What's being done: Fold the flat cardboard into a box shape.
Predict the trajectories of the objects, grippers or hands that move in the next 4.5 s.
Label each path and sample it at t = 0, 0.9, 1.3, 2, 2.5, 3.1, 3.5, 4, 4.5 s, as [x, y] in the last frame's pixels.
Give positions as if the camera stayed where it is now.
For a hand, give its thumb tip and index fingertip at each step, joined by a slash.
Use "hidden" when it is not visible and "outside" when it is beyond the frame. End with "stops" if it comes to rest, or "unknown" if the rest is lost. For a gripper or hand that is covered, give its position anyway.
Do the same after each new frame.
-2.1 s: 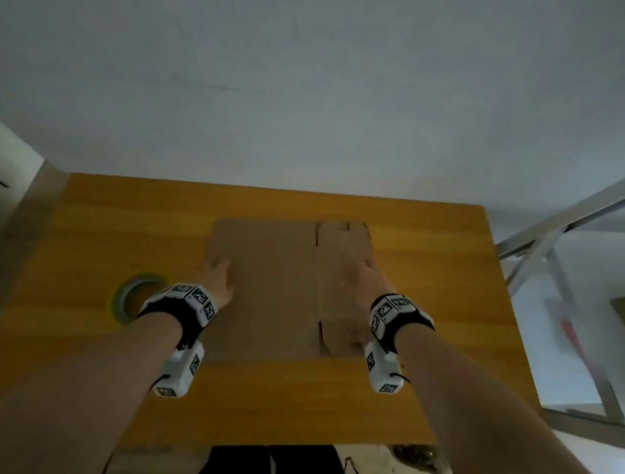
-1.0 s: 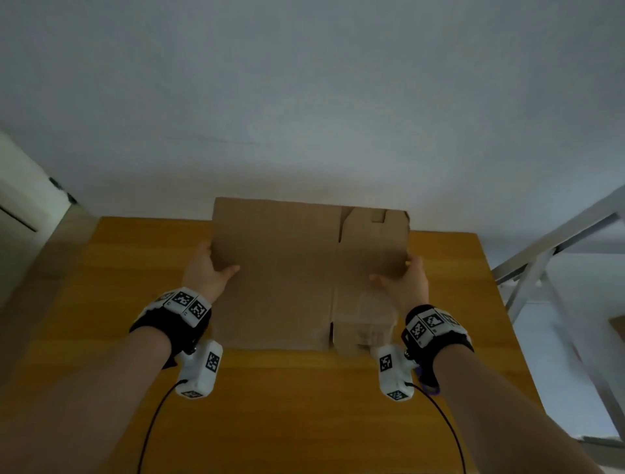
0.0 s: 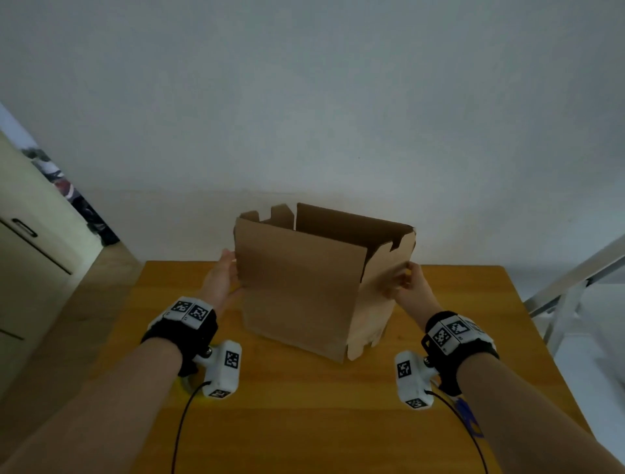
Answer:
brown cardboard box: [322, 281] [320, 280] [324, 282] [325, 267] stops
left hand: [229, 246]/[247, 251] [251, 269]/[263, 271] [262, 268]/[263, 276] [267, 288]/[261, 265] [259, 281]/[254, 256] [261, 286]/[253, 251] [261, 287]/[254, 254] [257, 263]/[258, 250] [273, 278]/[257, 245]
right hand: [387, 291]/[403, 265] [388, 265]/[378, 272] [385, 292]/[385, 270] [389, 287]/[381, 277] [374, 287]/[380, 266] [376, 286]/[378, 276] [387, 315]/[372, 281] [370, 287]/[374, 271] [368, 282]/[393, 248]

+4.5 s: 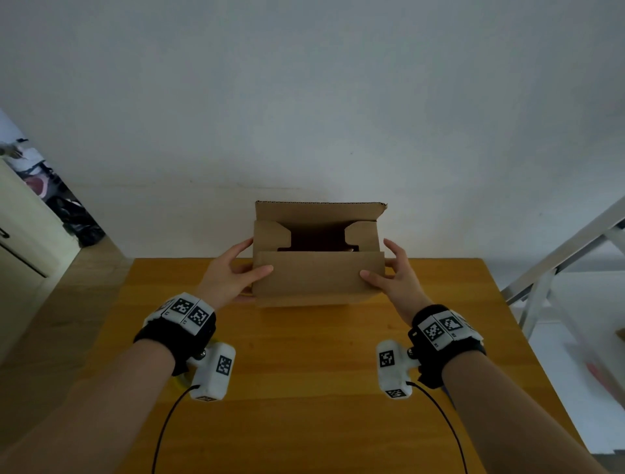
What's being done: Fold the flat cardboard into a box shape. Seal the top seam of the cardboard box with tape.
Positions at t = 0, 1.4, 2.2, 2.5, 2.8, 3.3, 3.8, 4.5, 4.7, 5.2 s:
brown cardboard box: [318, 256] [314, 282] [313, 283] [313, 284] [311, 283] [309, 280] [311, 285] stops
yellow tape roll: [186, 379] [186, 379] [186, 379] [186, 379] [179, 381] [184, 374] [185, 303] [278, 247] [284, 247] [288, 233]
left hand: [272, 268]/[255, 237] [272, 268]/[252, 255] [267, 277]/[259, 252] [237, 323]/[237, 320] [223, 376]/[217, 374] [208, 380]/[212, 363] [210, 293]/[208, 280] [292, 253]/[290, 239] [298, 254]/[296, 242] [299, 254]/[301, 240]
right hand: [362, 270]/[384, 240] [292, 279]/[307, 239] [285, 297]/[301, 252] [280, 298]/[302, 252] [279, 298]/[304, 252] [280, 300]/[302, 252] [273, 293]/[300, 253] [316, 255]/[313, 237] [318, 248]/[310, 244] [321, 242]/[313, 244]

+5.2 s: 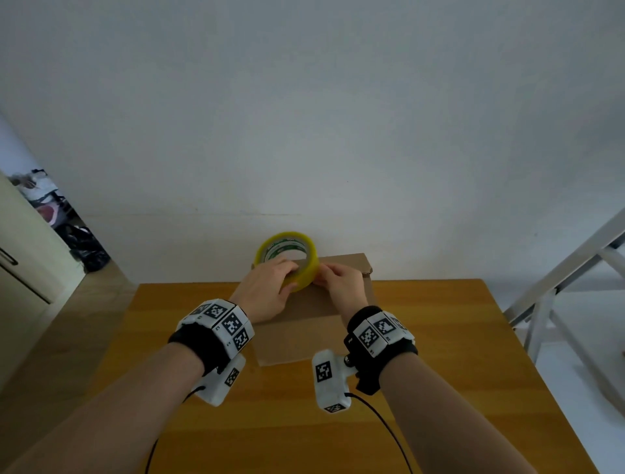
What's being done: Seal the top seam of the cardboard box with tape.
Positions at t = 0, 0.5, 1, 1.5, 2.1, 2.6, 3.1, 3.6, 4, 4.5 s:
yellow tape roll: [286, 260] [288, 262] [288, 261] [292, 258] [291, 255] [299, 253] stops
left hand: [298, 278]/[301, 264] [303, 284]/[301, 275] [302, 277]/[299, 265] [303, 282]/[301, 271] [301, 272]/[298, 260] [304, 266]/[307, 254] [308, 266]/[309, 254] [302, 269]/[303, 257] [303, 273]/[304, 261] [304, 275]/[303, 261]
right hand: [320, 266]/[313, 268] [325, 266]/[321, 271] [329, 267]/[318, 273] [322, 264]/[317, 274] [328, 260]/[326, 259] [328, 262]/[319, 247] [322, 265]/[323, 267] [319, 264]/[320, 266] [319, 268]/[320, 270] [319, 270]/[318, 270]

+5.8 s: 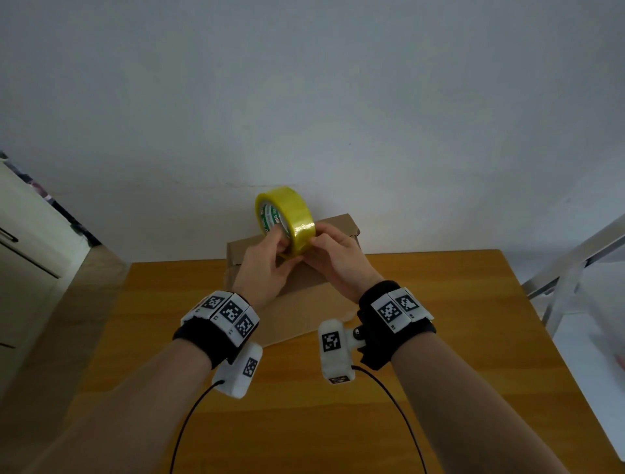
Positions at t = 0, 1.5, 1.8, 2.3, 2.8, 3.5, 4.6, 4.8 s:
right hand: [309, 243]/[297, 236] [314, 230]/[296, 225] [315, 235]/[295, 221] [316, 228]/[297, 220] [304, 233]/[299, 222] [306, 245]/[300, 226] [300, 238]/[296, 224] [296, 245]/[294, 226]

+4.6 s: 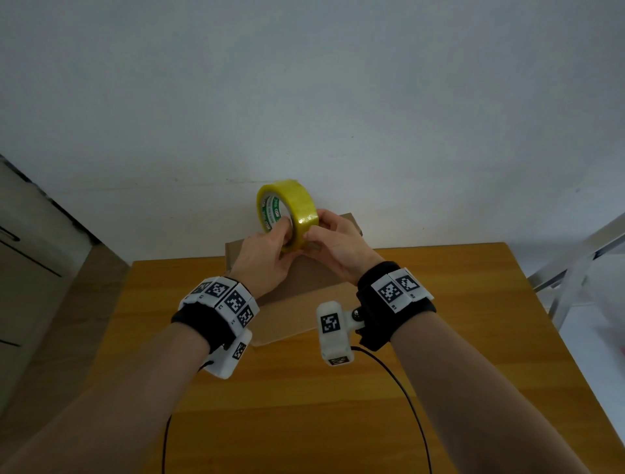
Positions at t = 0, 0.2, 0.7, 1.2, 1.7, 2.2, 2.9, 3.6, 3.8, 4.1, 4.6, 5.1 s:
yellow tape roll: [287, 214] [292, 214] [290, 212] [289, 214] [289, 211] [288, 213] [287, 227] [284, 228] [286, 228] [286, 227] [283, 228] [288, 229]
left hand: [300, 249]/[290, 233] [300, 250]/[292, 237] [300, 247]/[293, 232] [298, 248]/[291, 236] [296, 247]/[288, 234] [294, 243]/[295, 225] [298, 248]/[304, 225] [292, 242]/[297, 222] [293, 241]/[299, 221] [296, 243]/[301, 222] [292, 236]/[295, 218] [296, 239]/[300, 218]
right hand: [303, 235]/[298, 221] [298, 242]/[296, 222] [304, 231]/[296, 222] [302, 238]/[297, 221] [303, 235]/[295, 223] [309, 220]/[316, 207] [320, 240]/[320, 237] [317, 226]/[315, 224] [318, 237]/[316, 233] [317, 229]/[319, 239] [312, 239]/[314, 238] [319, 237]/[318, 238]

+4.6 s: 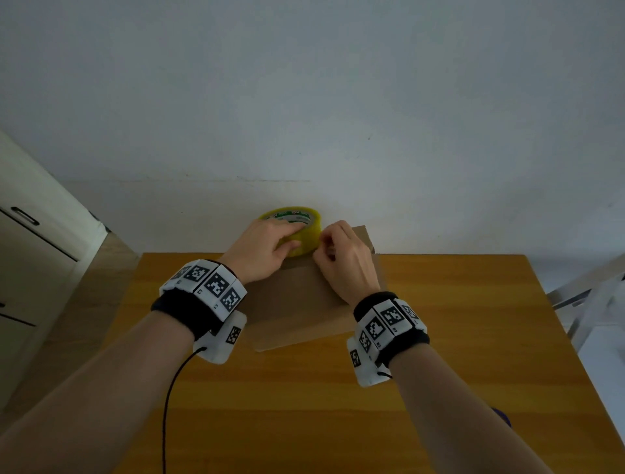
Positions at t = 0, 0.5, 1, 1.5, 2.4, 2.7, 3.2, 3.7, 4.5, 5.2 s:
brown cardboard box: [303, 288] [305, 288] [302, 289] [298, 290] [298, 298] [300, 298] [309, 299] [311, 301] [316, 298] [330, 300]
yellow tape roll: [291, 231] [296, 232] [291, 232] [291, 228] [296, 218] [290, 221] [287, 238] [301, 238] [299, 236] [315, 234]
left hand: [300, 240]/[304, 220] [304, 243]/[309, 222] [298, 241]/[304, 221] [297, 224]/[291, 217] [277, 216]/[268, 173] [281, 216]/[265, 203] [267, 243]/[262, 233] [280, 232]/[268, 227] [286, 226]/[274, 228] [303, 223]/[290, 220]
right hand: [321, 244]/[323, 243] [328, 242]/[327, 242] [322, 242]/[322, 238] [322, 231]/[323, 232] [344, 224]/[343, 228] [336, 230]/[344, 232] [348, 238]/[354, 241] [394, 245]/[397, 249] [386, 249]/[388, 251] [401, 254]/[404, 252]

